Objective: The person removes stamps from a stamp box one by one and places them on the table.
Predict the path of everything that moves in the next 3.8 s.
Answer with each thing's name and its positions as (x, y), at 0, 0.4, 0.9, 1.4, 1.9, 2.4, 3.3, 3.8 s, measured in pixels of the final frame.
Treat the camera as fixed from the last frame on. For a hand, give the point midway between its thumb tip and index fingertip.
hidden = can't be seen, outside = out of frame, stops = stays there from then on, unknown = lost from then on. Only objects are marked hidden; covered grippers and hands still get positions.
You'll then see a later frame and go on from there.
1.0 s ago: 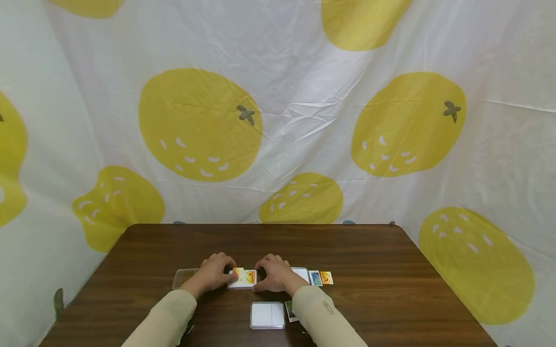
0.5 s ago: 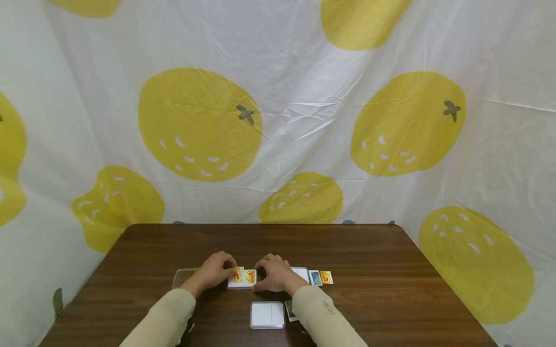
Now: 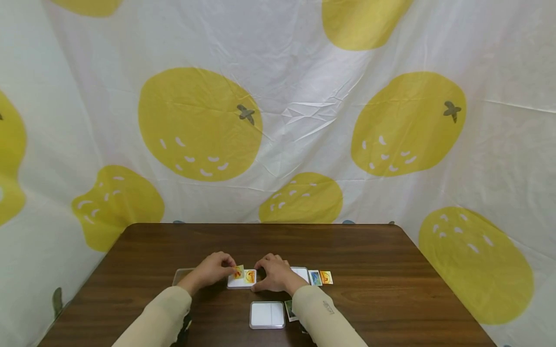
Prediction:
yellow and red stamp: (238, 272) (235, 274) (230, 277) (228, 289) (229, 304) (228, 307) stops
left hand: (240, 265) (238, 266) (233, 270) (231, 280) (232, 294) (231, 296) (234, 292) (236, 282)

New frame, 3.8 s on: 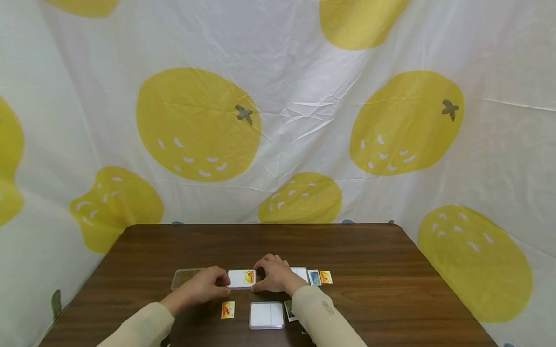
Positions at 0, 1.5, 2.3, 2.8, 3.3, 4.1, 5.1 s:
left hand: (235, 283) (245, 265) (250, 265) stops

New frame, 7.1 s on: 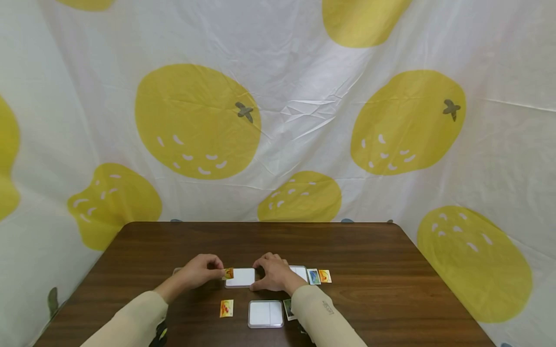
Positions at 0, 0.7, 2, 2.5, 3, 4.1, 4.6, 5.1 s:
yellow and orange stamp: (228, 274) (217, 283) (210, 306) stops
clear plastic stamp box lid: (177, 270) (177, 270) (177, 270) (177, 270) (177, 270) (177, 270) (190, 276) (190, 277)
left hand: (230, 267) (220, 276) (214, 294) (215, 293) (214, 289) (197, 267) (191, 267) (191, 271)

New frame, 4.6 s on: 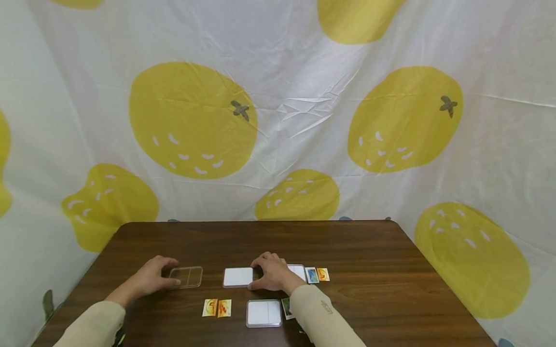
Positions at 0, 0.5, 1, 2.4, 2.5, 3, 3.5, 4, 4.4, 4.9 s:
clear plastic stamp box lid: (185, 277) (186, 277) (186, 277) (202, 271) (205, 270) (225, 265) (236, 269) (238, 272) stops
left hand: (189, 268) (189, 271) (189, 272) (205, 269) (208, 268) (226, 263) (233, 265) (235, 267) stops
right hand: (255, 272) (254, 271) (254, 271) (255, 269) (255, 266) (242, 258) (247, 263) (251, 266) stops

